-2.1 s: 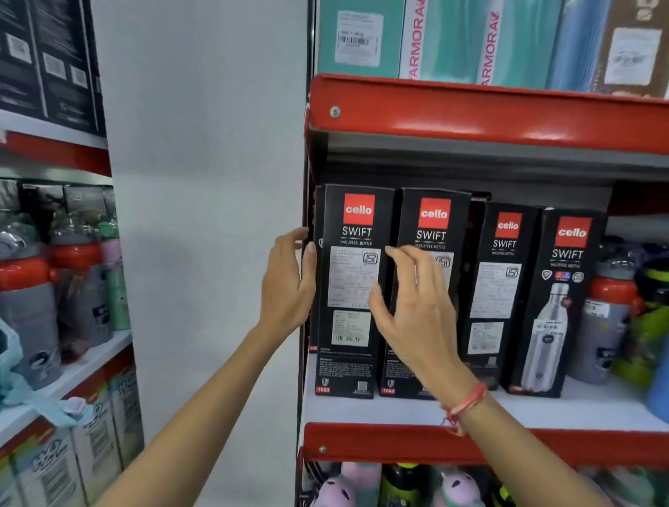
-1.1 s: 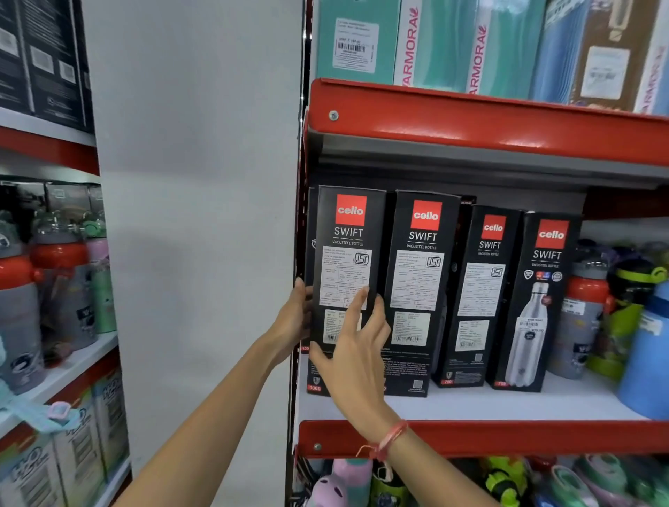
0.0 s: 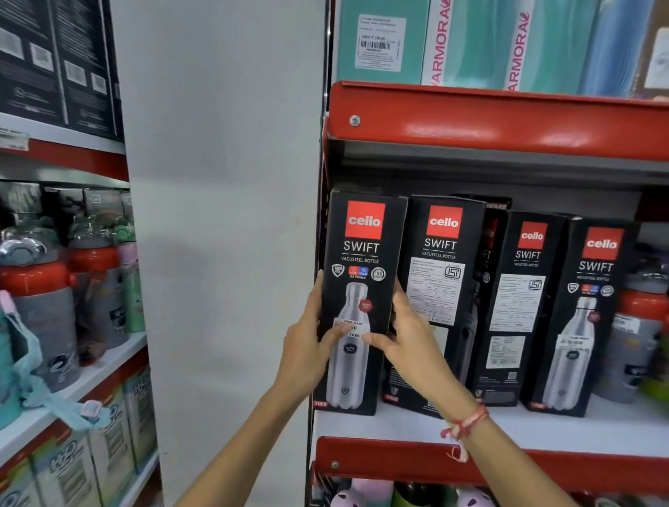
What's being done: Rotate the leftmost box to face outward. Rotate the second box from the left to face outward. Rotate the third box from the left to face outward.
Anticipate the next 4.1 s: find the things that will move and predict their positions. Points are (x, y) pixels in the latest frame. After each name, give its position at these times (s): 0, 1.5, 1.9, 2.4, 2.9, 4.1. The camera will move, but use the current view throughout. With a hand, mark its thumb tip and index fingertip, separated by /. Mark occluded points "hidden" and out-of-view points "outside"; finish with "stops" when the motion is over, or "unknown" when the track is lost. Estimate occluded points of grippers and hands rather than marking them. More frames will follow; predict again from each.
large black Cello Swift bottle box: (356, 303) (371, 304) stops
large black Cello Swift bottle box: (436, 302) (477, 307) (471, 305) (444, 308) (448, 309) (443, 312)
smaller black Cello Swift bottle box: (514, 308) (514, 308) (514, 308) (514, 308) (513, 309) (546, 315)
left hand: (352, 319)/(325, 269) (475, 336)/(422, 279) (507, 350)/(442, 274) (455, 332)/(406, 281) (459, 334)/(422, 287) (561, 360)/(512, 285)
right hand: (360, 336)/(389, 268) (479, 312)/(538, 242) (497, 310)/(495, 248) (461, 299)/(489, 243) (499, 306)/(558, 283) (586, 329)/(589, 257)

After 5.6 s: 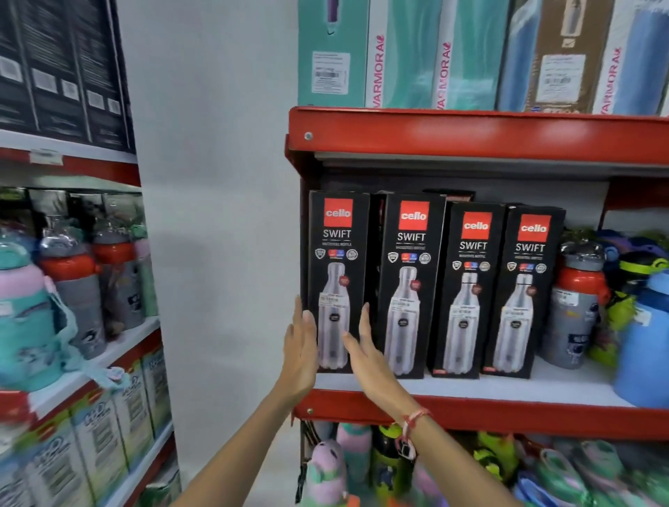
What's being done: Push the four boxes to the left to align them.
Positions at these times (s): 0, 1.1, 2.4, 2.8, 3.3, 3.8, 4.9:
large black Cello Swift bottle box: (337, 282) (329, 294) stops
smaller black Cello Swift bottle box: (467, 290) (467, 290) (467, 290) (467, 290) (483, 297) (486, 302) (487, 302)
smaller black Cello Swift bottle box: (522, 292) (522, 292) (522, 292) (522, 292) (522, 292) (522, 292) (551, 305)
left hand: (308, 310)/(297, 290) (354, 350)/(358, 328) (402, 360)/(418, 373) (494, 338)/(449, 320) (478, 351)/(454, 339) (482, 361)/(462, 343) (571, 367)/(528, 351)
right hand: (343, 327)/(365, 298) (404, 351)/(410, 327) (447, 372)/(444, 342) (495, 343)/(492, 328) (513, 355)/(504, 330) (535, 362)/(516, 338) (595, 359)/(579, 337)

